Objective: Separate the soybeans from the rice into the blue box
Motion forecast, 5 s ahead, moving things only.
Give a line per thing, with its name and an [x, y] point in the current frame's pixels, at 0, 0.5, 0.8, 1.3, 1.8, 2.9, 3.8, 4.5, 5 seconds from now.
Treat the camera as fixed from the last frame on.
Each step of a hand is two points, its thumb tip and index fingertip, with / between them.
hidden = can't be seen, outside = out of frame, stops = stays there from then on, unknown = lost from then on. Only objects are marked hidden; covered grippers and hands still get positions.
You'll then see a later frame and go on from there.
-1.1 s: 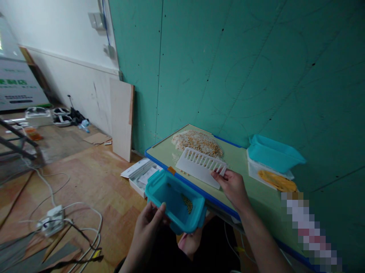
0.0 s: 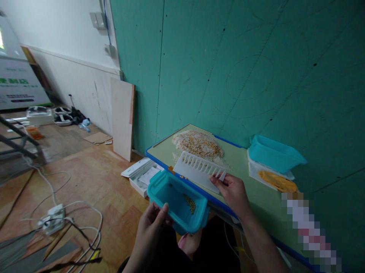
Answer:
white slotted plastic scraper: [199, 171] [198, 174] [184, 173] [179, 159] [190, 148] [191, 146] [188, 147] [185, 149] [183, 151]
right hand: [210, 177]/[209, 177] [209, 182]/[207, 182] [197, 181]/[192, 178] [194, 169]/[190, 167] [199, 156]/[198, 156] [198, 151]/[199, 149] [196, 152]/[196, 150] [194, 154]/[194, 151] [191, 155]/[191, 153]

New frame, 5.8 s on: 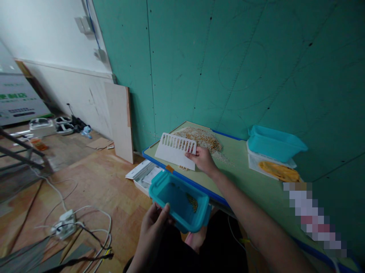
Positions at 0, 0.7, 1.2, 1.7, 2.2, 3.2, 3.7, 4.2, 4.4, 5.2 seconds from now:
white slotted plastic scraper: [176, 151] [174, 153] [174, 154] [174, 154] [174, 156] [183, 150] [175, 156] [179, 146] [182, 144] [206, 139]
right hand: [184, 154]/[185, 152] [183, 156]/[184, 154] [182, 157]/[183, 154] [183, 158]/[184, 155] [182, 159]/[184, 157] [191, 158]/[191, 156] [184, 161]/[184, 162] [187, 152]/[187, 150] [189, 149]/[189, 147] [213, 142]/[215, 141]

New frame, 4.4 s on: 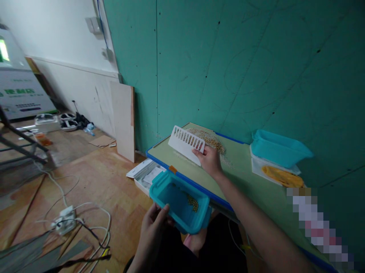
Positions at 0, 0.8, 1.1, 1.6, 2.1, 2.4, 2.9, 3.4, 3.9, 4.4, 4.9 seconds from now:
blue plastic box: [180, 202] [183, 204] stops
white slotted plastic scraper: [186, 145] [210, 141] [205, 147] [202, 149] [201, 150] [200, 150] [209, 149] [204, 152] [203, 153] stops
left hand: [169, 205]/[169, 210] [171, 207]/[170, 211] [176, 209]/[174, 212] [175, 208]/[172, 215] [174, 208]/[172, 214] [174, 207]/[172, 213] [176, 208]/[173, 213] [175, 208]/[173, 214] [176, 208]/[173, 213] [175, 207]/[173, 212] [173, 207]/[171, 212]
right hand: [193, 150]/[193, 149] [217, 145]/[218, 143] [213, 149]/[215, 148] [211, 151]/[212, 149] [209, 152]/[210, 150] [209, 152]/[210, 151] [219, 152]/[220, 151] [213, 153]/[215, 152] [211, 153]/[212, 153] stops

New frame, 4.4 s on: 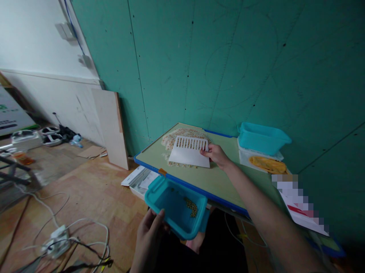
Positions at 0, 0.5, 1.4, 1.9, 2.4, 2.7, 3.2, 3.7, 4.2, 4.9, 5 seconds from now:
blue plastic box: [176, 206] [175, 205] [172, 204] [170, 204] [167, 202] [167, 202] [167, 202] [167, 202] [170, 203] stops
white slotted plastic scraper: [190, 152] [188, 153] [181, 154] [179, 154] [178, 153] [178, 155] [177, 156] [177, 157] [185, 150] [188, 155] [188, 155]
left hand: [164, 210]/[164, 215] [163, 210]/[162, 215] [159, 209]/[159, 216] [158, 209]/[157, 216] [155, 208]/[155, 214] [155, 209]/[156, 215] [155, 209]/[157, 211] [155, 208]/[156, 211] [156, 209]/[157, 213] [159, 210]/[159, 216] [159, 210]/[159, 215]
right hand: [198, 152]/[200, 150] [196, 153]/[198, 151] [190, 154]/[192, 152] [188, 154]/[190, 152] [187, 154]/[188, 151] [186, 155]/[187, 152] [185, 157]/[187, 154] [186, 157]/[187, 155] [194, 152]/[196, 150] [196, 155]/[198, 152] [196, 155]/[198, 152]

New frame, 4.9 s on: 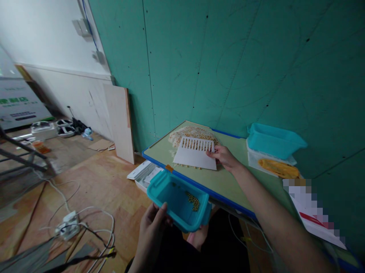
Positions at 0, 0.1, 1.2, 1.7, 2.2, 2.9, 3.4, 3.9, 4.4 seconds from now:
white slotted plastic scraper: [196, 153] [196, 153] [195, 153] [195, 155] [194, 155] [197, 157] [205, 158] [215, 168] [210, 177]
right hand: [205, 153]/[205, 151] [205, 153]/[205, 151] [205, 153]/[205, 151] [204, 155]/[204, 152] [204, 155]/[204, 154] [207, 157]/[207, 154] [216, 160]/[216, 158] [227, 173]/[226, 172] [223, 189]/[222, 189]

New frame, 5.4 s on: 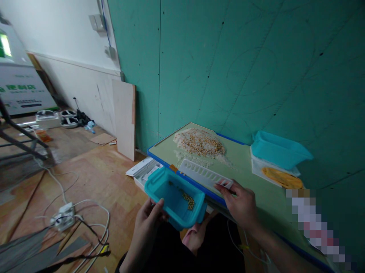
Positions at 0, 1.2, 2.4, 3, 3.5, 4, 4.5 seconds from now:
white slotted plastic scraper: [204, 176] [164, 159] [201, 170] [230, 171] [238, 166] [220, 159] [207, 150]
left hand: [163, 200]/[163, 205] [165, 201]/[163, 206] [170, 201]/[166, 208] [170, 203]/[164, 209] [173, 204]/[168, 209] [173, 205]/[170, 208] [169, 202]/[168, 206]
right hand: [217, 185]/[217, 187] [176, 171]/[173, 167] [220, 190]/[213, 185] [247, 186]/[243, 184] [250, 177]/[249, 179] [229, 167]/[230, 172] [215, 157]/[218, 162]

